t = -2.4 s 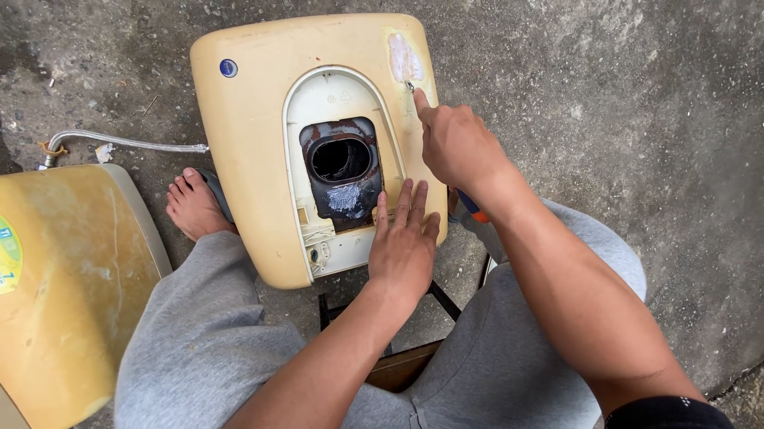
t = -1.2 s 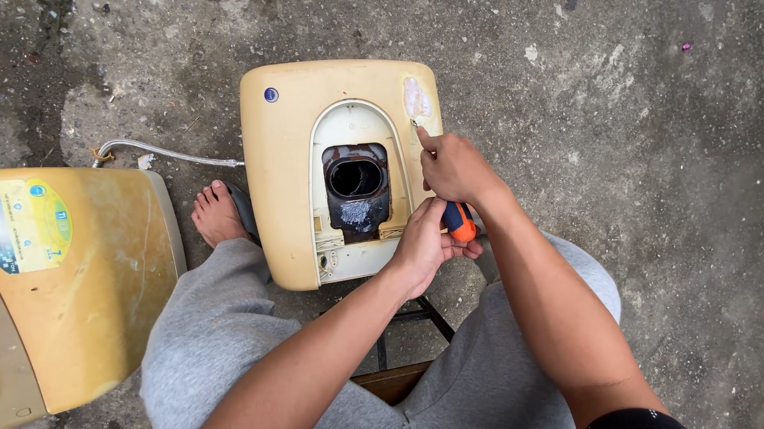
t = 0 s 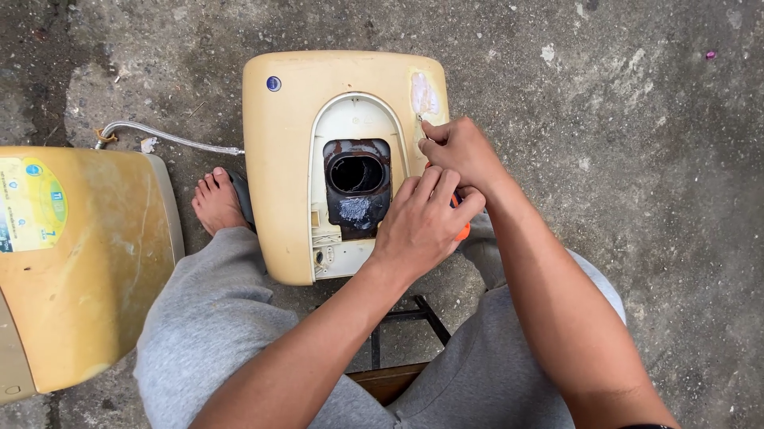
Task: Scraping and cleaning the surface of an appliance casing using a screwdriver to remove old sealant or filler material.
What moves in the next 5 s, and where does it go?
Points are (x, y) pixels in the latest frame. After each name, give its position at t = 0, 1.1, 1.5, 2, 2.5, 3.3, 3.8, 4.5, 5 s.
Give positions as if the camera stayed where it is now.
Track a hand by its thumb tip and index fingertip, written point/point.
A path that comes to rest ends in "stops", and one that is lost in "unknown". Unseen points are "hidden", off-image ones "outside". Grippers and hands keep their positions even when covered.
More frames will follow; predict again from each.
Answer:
screwdriver with blue and orange handle: (442, 179) (442, 177) (439, 174) (439, 174) (438, 160) (446, 159) (431, 153) (444, 158) (439, 153)
left hand: (448, 205)/(457, 198) (457, 207)/(453, 203) (454, 210)/(451, 202) (459, 207)/(456, 198) (473, 199)/(472, 171) (480, 196)/(477, 183) (470, 190)/(465, 173) (478, 200)/(477, 181) (477, 188)/(474, 171)
right hand: (425, 145)/(420, 153) (421, 140)/(433, 162) (424, 135)/(423, 151) (425, 130)/(420, 145) (446, 164)/(461, 104) (501, 154)/(493, 82) (444, 182)/(443, 102) (529, 154)/(522, 71) (473, 154)/(492, 77)

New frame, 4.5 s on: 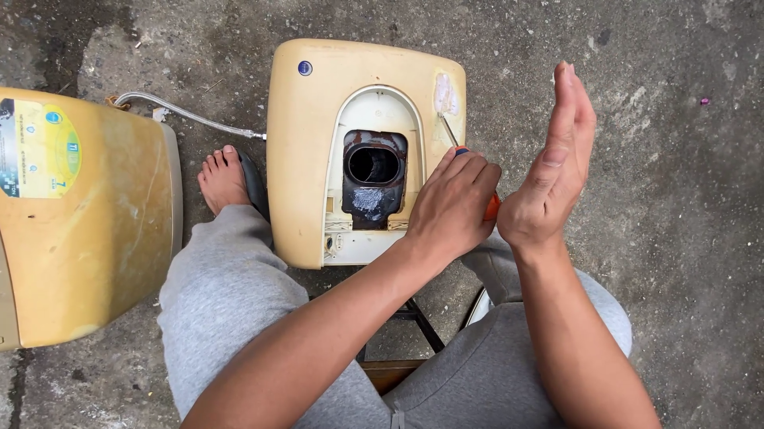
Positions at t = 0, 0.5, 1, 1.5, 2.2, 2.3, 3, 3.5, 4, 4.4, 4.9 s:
right hand: (559, 149)/(559, 73) (501, 148)/(525, 79) (563, 105)/(572, 55) (545, 133)/(569, 61) (594, 153)/(606, 67) (581, 148)/(591, 66) (499, 150)/(502, 88) (592, 157)/(614, 65) (535, 185)/(571, 91) (612, 156)/(660, 58) (600, 172)/(626, 70)

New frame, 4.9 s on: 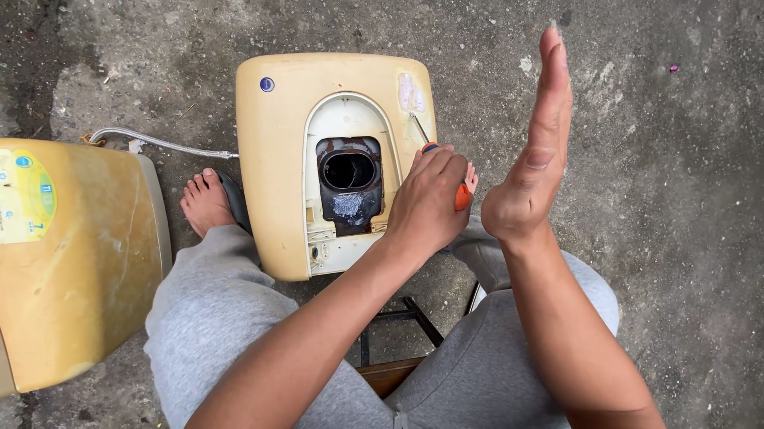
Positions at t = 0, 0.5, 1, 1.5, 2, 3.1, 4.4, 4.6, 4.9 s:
left hand: (460, 196)/(464, 172) (459, 195)/(465, 165) (460, 197)/(464, 170) (459, 190)/(462, 168) (466, 192)/(468, 177) (476, 183)/(475, 155) (468, 186)/(465, 178) (465, 180)/(461, 176) (465, 187)/(464, 173)
right hand: (542, 152)/(553, 52) (561, 137)/(581, 39) (547, 147)/(560, 45) (526, 160)/(546, 47) (524, 148)/(536, 51) (479, 134)/(479, 54) (519, 174)/(517, 40) (501, 167)/(495, 42) (521, 173)/(518, 45)

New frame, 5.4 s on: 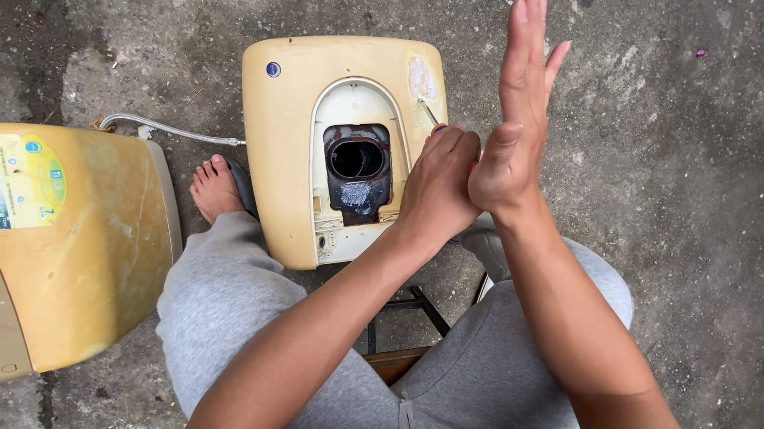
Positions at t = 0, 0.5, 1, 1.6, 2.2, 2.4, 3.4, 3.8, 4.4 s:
screwdriver with blue and orange handle: (442, 132) (445, 132) (444, 130) (445, 130) (447, 162) (448, 159) (527, 76) (478, 138) (471, 153)
left hand: (482, 167)/(478, 159) (485, 170)/(485, 147) (483, 162)/(478, 151) (482, 164)/(480, 152) (466, 205)/(467, 181) (450, 183)/(451, 169) (433, 240)/(438, 213) (432, 247)/(437, 222) (430, 251)/(440, 224)
right hand: (509, 138)/(511, 14) (497, 116)/(494, 20) (506, 116)/(509, 18) (500, 119)/(492, 21) (448, 138)/(440, 121) (463, 157)/(447, 125) (493, 141)/(509, 78) (496, 198)/(472, 150) (466, 175)/(474, 130)

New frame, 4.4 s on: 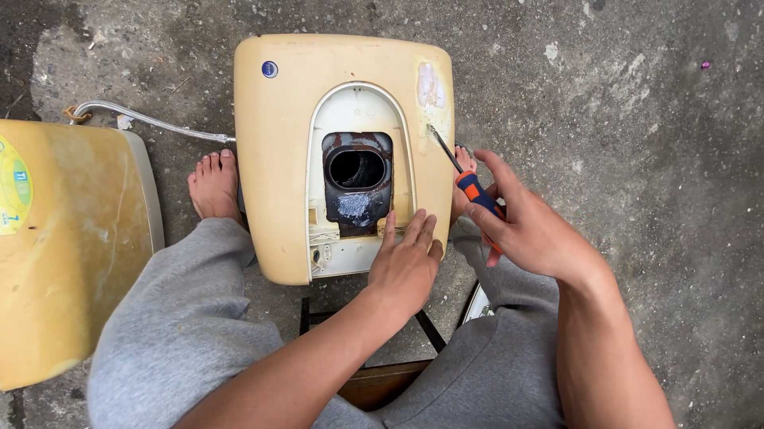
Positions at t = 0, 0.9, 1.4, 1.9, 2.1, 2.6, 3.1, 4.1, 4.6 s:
screwdriver with blue and orange handle: (467, 184) (455, 205) (451, 188) (446, 192) (446, 196) (451, 176) (458, 192) hidden hidden
left hand: (420, 272)/(431, 243) (419, 267)/(435, 247) (417, 268)/(431, 245) (417, 265)/(430, 244) (417, 266)/(431, 246) (416, 269)/(433, 247) (420, 269)/(434, 247) (379, 324)/(398, 303) unknown
right hand: (460, 209)/(471, 157) (462, 219)/(457, 178) (456, 208)/(443, 158) (446, 208)/(440, 155) (449, 209)/(440, 153) (455, 199)/(446, 143) (458, 208)/(445, 152) unknown

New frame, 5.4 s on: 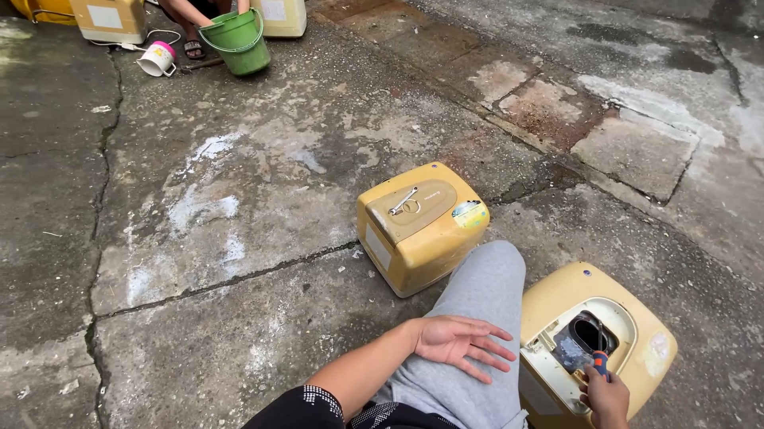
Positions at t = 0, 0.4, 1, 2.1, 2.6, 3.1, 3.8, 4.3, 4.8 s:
screwdriver with blue and orange handle: (600, 355) (568, 354) outside (644, 398) (610, 399) outside outside outside (685, 428)
cream water heater with open access cavity: (591, 343) (591, 343) (591, 343) (591, 343) (576, 344) (558, 380) (576, 401) (568, 394) (571, 397)
left hand: (487, 328)/(508, 339) (525, 344)/(535, 343) (560, 356)/(552, 329) (559, 353)/(533, 333) (546, 378)/(521, 347) (516, 409)/(498, 370) outside/(494, 387) (499, 428)/(490, 382) outside/(490, 384)
right hand: (588, 366)/(588, 375) (558, 353)/(563, 358) outside (633, 405)/(642, 409) (598, 415)/(613, 411) outside outside (684, 428)/outside (666, 414)/(689, 417)

